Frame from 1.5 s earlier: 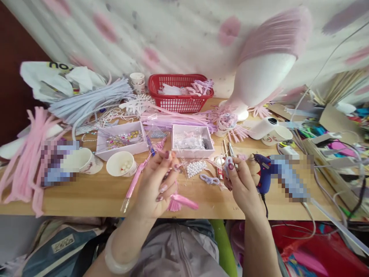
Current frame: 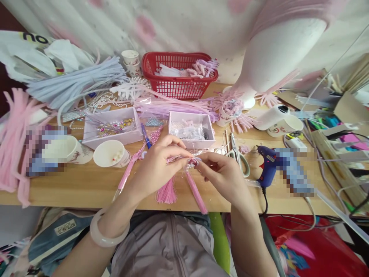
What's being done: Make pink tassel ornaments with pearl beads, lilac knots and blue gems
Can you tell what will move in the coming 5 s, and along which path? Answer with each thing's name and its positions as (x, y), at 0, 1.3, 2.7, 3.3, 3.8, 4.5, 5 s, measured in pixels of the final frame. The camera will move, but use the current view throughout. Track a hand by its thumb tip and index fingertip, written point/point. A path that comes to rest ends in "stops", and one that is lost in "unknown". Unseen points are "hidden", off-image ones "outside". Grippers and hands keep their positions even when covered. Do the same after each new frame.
pink tassel with pearl beads: (195, 189) (189, 193) (193, 192) (186, 183) (187, 185) (179, 185) (176, 186)
lilac looped knot: (193, 162) (192, 159) (186, 159) (176, 155) (184, 159) (178, 158) (176, 158)
blue hot glue gun: (269, 163) (269, 163) (269, 163) (269, 163) (285, 164) (226, 186) (224, 186)
left hand: (188, 158)/(196, 159) (186, 154)/(194, 153) (185, 155)/(182, 154) (176, 154)/(171, 153) (184, 156)/(180, 157) (177, 153)/(175, 156) (175, 155)/(174, 158)
right hand: (193, 160)/(191, 165) (187, 165)/(186, 161) (191, 162)/(188, 161) (261, 180)/(277, 186) (273, 160)/(269, 166) (212, 190)/(213, 198) (209, 191)/(212, 195)

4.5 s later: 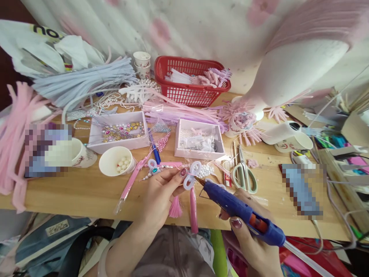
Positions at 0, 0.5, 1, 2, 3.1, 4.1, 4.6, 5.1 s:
pink tassel with pearl beads: (193, 208) (190, 208) (192, 210) (191, 212) (194, 211) (189, 210) (188, 212) (189, 218)
lilac looped knot: (192, 175) (190, 175) (193, 178) (192, 178) (190, 179) (178, 178) (176, 179) (183, 182)
lilac looped knot: (217, 187) (217, 187) (217, 187) (217, 187) (217, 187) (214, 187) (224, 185) (216, 191)
blue hot glue gun: (242, 212) (239, 211) (242, 215) hidden hidden (287, 186) stops
left hand: (192, 172)/(187, 172) (191, 174)/(187, 173) (193, 174)/(190, 175) (193, 175)/(189, 175) (192, 177)/(186, 175) (179, 178)/(174, 174) (178, 179)/(174, 174) (183, 181)/(179, 177)

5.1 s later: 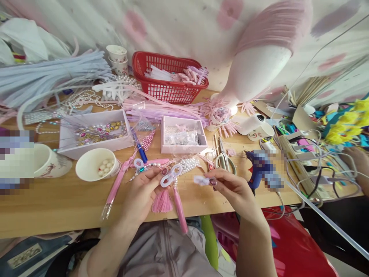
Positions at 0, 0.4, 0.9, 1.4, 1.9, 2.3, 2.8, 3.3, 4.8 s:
pink tassel with pearl beads: (179, 208) (180, 212) (180, 212) (180, 212) (178, 214) (178, 213) (178, 215) (180, 215) (178, 222)
lilac looped knot: (171, 175) (170, 177) (171, 177) (179, 179) (179, 183) (180, 183) (183, 188) stops
lilac looped knot: (202, 180) (196, 184) (195, 186) (194, 187) (182, 181) (182, 180) (183, 186) stops
left hand: (171, 174)/(167, 171) (171, 173)/(168, 172) (173, 173)/(169, 173) (177, 175)/(177, 177) (177, 175)/(181, 177) (178, 175)/(181, 178) (184, 180)/(181, 181) (185, 180)/(183, 181) (178, 181)/(183, 184)
right hand: (211, 181)/(205, 178) (206, 177)/(204, 176) (200, 188)/(194, 185) (201, 192)/(196, 187) (188, 190)/(184, 184) (192, 190)/(183, 181) (198, 186)/(191, 173) (194, 191)/(188, 178) (199, 185)/(191, 189)

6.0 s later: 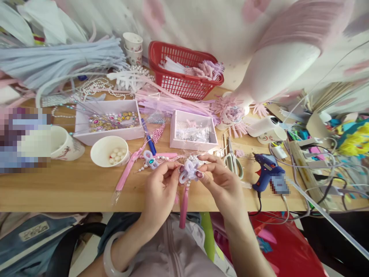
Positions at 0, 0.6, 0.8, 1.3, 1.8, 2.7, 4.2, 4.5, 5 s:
pink tassel with pearl beads: (184, 203) (182, 202) (178, 207) (182, 205) (185, 203) (191, 208) (186, 207) stops
lilac looped knot: (189, 172) (186, 162) (186, 162) (191, 163) (193, 175) (196, 186) (192, 179) (189, 177) (189, 182)
lilac looped knot: (190, 169) (190, 161) (189, 162) (193, 162) (197, 172) (199, 184) (193, 178) (190, 176) (190, 181)
left hand: (180, 167)/(183, 170) (173, 164)/(179, 160) (175, 165)/(181, 162) (179, 165)/(184, 165) (198, 166)/(189, 169) (203, 174)/(194, 178) (196, 193)/(190, 182) (197, 177)/(192, 179) (199, 185)/(192, 182)
right hand: (197, 172)/(197, 173) (193, 165)/(188, 164) (192, 165)/(187, 164) (194, 165)/(191, 167) (203, 175)/(199, 174) (198, 193)/(205, 183) (198, 176)/(203, 175) (197, 176)/(201, 174) (198, 187)/(196, 181)

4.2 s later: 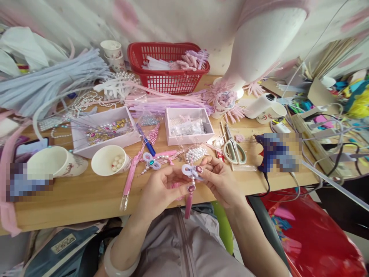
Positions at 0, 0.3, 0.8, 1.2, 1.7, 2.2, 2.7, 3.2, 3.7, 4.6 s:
pink tassel with pearl beads: (189, 200) (187, 200) (187, 200) (188, 200) (188, 199) (188, 198) (186, 200) (186, 203) (187, 207) (188, 201)
lilac looped knot: (191, 172) (187, 171) (188, 176) (192, 178) (196, 176) (197, 178) (194, 176) (193, 179) (193, 182) (191, 174)
lilac looped knot: (193, 171) (189, 170) (189, 174) (193, 178) (197, 175) (198, 176) (195, 175) (194, 177) (194, 180) (193, 173)
left hand: (196, 185)/(190, 176) (195, 170)/(192, 172) (198, 177)/(192, 175) (201, 180)/(194, 176) (203, 173)/(202, 177) (205, 177)/(202, 180) (201, 172)/(198, 179) (199, 177)/(195, 179) (196, 183)/(196, 185) (201, 171)/(197, 175)
right hand: (196, 168)/(202, 166) (195, 168)/(199, 166) (198, 179)/(194, 174) (204, 182)/(203, 174) (212, 178)/(206, 173) (211, 176)/(208, 173) (206, 177)/(205, 170) (206, 181)/(201, 176) (205, 179)/(198, 183) (205, 174)/(201, 177)

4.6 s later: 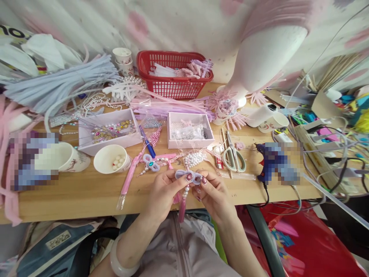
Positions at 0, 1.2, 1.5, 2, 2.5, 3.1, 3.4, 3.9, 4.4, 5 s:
pink tassel with pearl beads: (183, 204) (187, 207) (188, 208) (186, 206) (185, 207) (184, 208) (184, 207) (180, 209) (176, 209) (176, 208)
lilac looped knot: (189, 178) (194, 177) (193, 181) (186, 182) (186, 188) (185, 190) (185, 188) (180, 187) (173, 183) (175, 182)
lilac looped knot: (190, 176) (196, 176) (195, 179) (187, 180) (187, 186) (186, 188) (186, 186) (182, 185) (174, 182) (176, 180)
left hand: (197, 175)/(194, 179) (182, 169)/(189, 174) (186, 173)/(187, 181) (179, 180)/(178, 175) (181, 187)/(181, 182) (180, 187)/(174, 183) (177, 184)/(172, 177) (176, 183)/(168, 175) (169, 173)/(166, 170) (172, 176)/(170, 183)
right hand: (201, 178)/(198, 181) (199, 176)/(199, 171) (198, 178)/(195, 175) (191, 184)/(188, 185) (186, 192)/(187, 190) (186, 194)/(187, 191) (186, 194)/(187, 189) (181, 188)/(183, 188) (176, 183)/(179, 185) (177, 182)/(181, 185)

